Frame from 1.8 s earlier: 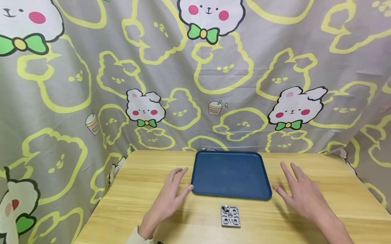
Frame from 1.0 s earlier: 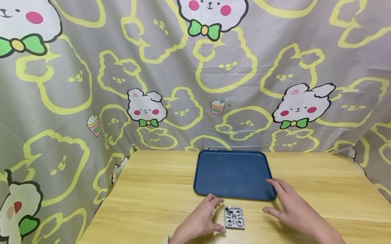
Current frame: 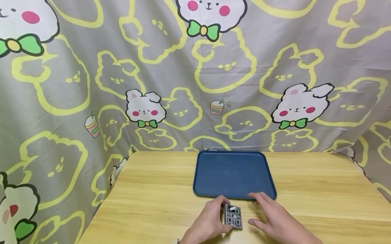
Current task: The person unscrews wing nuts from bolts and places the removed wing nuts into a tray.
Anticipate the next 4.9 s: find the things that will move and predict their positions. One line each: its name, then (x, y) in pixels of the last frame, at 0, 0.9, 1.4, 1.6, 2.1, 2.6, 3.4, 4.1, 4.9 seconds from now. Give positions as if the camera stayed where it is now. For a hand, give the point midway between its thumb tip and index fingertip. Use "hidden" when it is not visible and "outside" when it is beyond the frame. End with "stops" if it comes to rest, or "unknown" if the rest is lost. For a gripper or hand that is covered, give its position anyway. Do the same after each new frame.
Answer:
square metal plate with bolt: (233, 216) (229, 204) (231, 202) (232, 201) (233, 192) (233, 196) (232, 197) (233, 200) (234, 200)
black wing nut: (231, 209) (233, 200) (235, 200) (236, 199) (237, 189) (237, 192) (235, 193) (237, 195) (238, 196)
left hand: (232, 219) (233, 206) (233, 205) (234, 204) (235, 195) (235, 198) (233, 199) (235, 202) (236, 203)
right hand: (247, 209) (243, 203) (240, 200) (237, 199) (237, 190) (237, 194) (236, 199) (238, 194) (237, 201)

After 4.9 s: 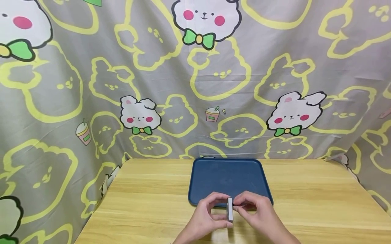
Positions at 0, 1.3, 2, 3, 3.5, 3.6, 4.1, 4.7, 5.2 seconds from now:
square metal plate with bolt: (230, 209) (228, 209) (231, 209) (230, 183) (228, 181) (227, 181) (222, 179) (225, 184) (225, 184)
black wing nut: (234, 205) (233, 204) (235, 206) (234, 180) (233, 178) (232, 178) (227, 176) (229, 181) (229, 181)
left hand: (232, 212) (231, 212) (233, 212) (232, 187) (231, 184) (229, 184) (225, 182) (227, 185) (227, 187)
right hand: (234, 210) (236, 201) (236, 204) (234, 185) (232, 185) (231, 185) (231, 178) (229, 178) (230, 182)

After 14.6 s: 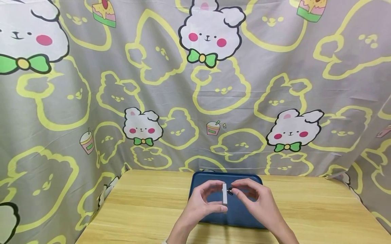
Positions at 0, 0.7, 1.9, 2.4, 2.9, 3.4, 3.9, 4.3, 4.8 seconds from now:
right hand: (233, 190) (232, 193) (232, 195) (230, 198) (229, 196) (232, 190) (231, 194) (231, 196) (229, 198)

